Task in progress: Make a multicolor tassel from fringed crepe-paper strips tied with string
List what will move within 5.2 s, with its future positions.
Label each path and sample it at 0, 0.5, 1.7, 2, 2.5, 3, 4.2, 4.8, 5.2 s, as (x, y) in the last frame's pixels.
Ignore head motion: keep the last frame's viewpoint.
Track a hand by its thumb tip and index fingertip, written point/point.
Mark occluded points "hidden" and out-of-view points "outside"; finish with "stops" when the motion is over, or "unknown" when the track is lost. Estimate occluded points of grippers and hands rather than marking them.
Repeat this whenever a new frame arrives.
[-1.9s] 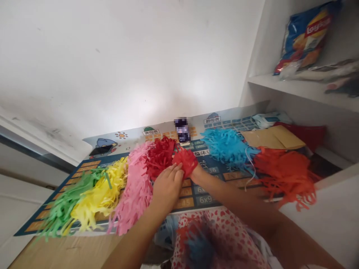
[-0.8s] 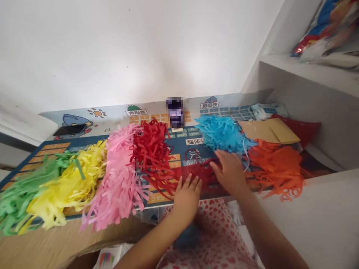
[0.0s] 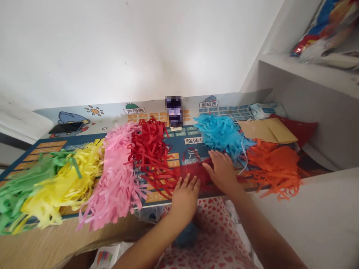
red fringed crepe-paper sheet: (194, 174) (190, 172) (187, 170) (191, 169) (191, 167) (187, 167) (189, 166) (184, 167) (188, 166)
left hand: (195, 188)/(200, 180) (176, 181)/(181, 176) (179, 170)/(175, 175) (182, 171)/(183, 168) (184, 179)/(186, 174) (180, 173)/(181, 174) (181, 171)/(184, 171) (179, 168)/(181, 170) (176, 169)/(178, 171)
right hand: (200, 169)/(201, 157) (201, 174)/(198, 168) (196, 165)/(200, 167) (199, 162)/(201, 158) (197, 172)/(199, 174) (196, 168)/(195, 169) (194, 163)/(195, 165) (188, 168)/(189, 166) (197, 164)/(199, 166)

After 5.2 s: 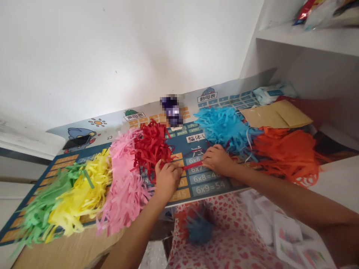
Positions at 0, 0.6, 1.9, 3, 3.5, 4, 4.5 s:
left hand: (181, 170)/(183, 171) (181, 167)/(180, 170) (181, 167)/(181, 169) (190, 168)/(189, 168) (184, 171)/(187, 171) (181, 169)/(180, 172) (181, 169)/(183, 167)

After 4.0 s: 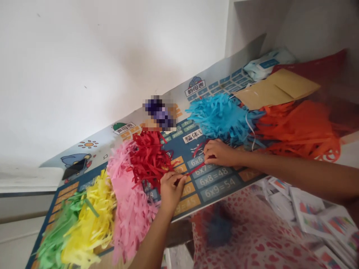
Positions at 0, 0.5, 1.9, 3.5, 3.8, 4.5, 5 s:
red fringed crepe-paper sheet: (195, 170) (195, 169) (186, 207) (186, 206) (191, 207) (193, 209) (189, 208)
left hand: (184, 176)/(185, 178) (185, 175)/(186, 173) (172, 186)/(175, 182) (170, 183)/(175, 186) (179, 180)/(185, 180) (181, 184)/(186, 180) (179, 183)/(184, 184)
right hand: (205, 162)/(207, 162) (205, 160)/(207, 161) (177, 182)/(170, 183) (199, 136)/(199, 137) (196, 139)/(199, 138) (186, 132)/(184, 132) (185, 125)/(187, 121)

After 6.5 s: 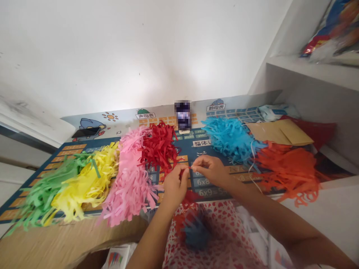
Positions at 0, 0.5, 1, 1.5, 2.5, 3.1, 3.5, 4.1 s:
red fringed crepe-paper sheet: (189, 197) (189, 196) (188, 195) (187, 195) (185, 192) (191, 190) (191, 190) (193, 189)
left hand: (186, 169)/(188, 170) (189, 171)/(192, 171) (186, 171)/(189, 172) (191, 173)/(192, 174) (187, 168)/(185, 166) (189, 167)/(190, 168) (191, 169)/(192, 172) (194, 170)/(193, 173)
right hand: (193, 167)/(194, 167) (195, 168)/(194, 169) (192, 171)/(194, 172) (195, 170)/(195, 174) (190, 167)/(187, 169) (195, 165)/(190, 167) (195, 165)/(192, 168) (196, 167)/(193, 170)

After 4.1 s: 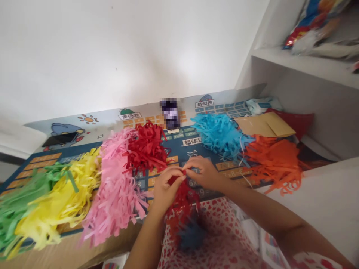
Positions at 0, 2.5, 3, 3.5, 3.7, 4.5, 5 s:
red fringed crepe-paper sheet: (184, 195) (174, 198) (173, 197) (168, 198) (170, 198) stops
white string: (241, 161) hidden (176, 174) (185, 173) (186, 173) (177, 176) (178, 180)
left hand: (183, 174)/(183, 177) (173, 173)/(170, 171) (165, 175)/(162, 173) (161, 177)/(157, 174) (162, 176)/(159, 174) (165, 178)/(162, 175) (166, 178)/(162, 173)

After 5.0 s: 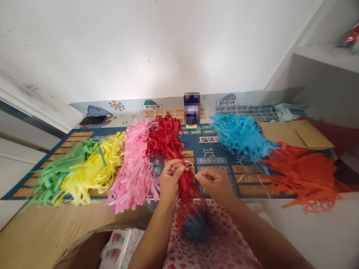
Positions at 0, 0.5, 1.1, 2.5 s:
white string: (194, 172) (191, 176) (200, 160) (194, 169)
right hand: (198, 175)/(198, 182) (197, 179)/(194, 184) (203, 163)/(202, 168) (190, 167)/(189, 171)

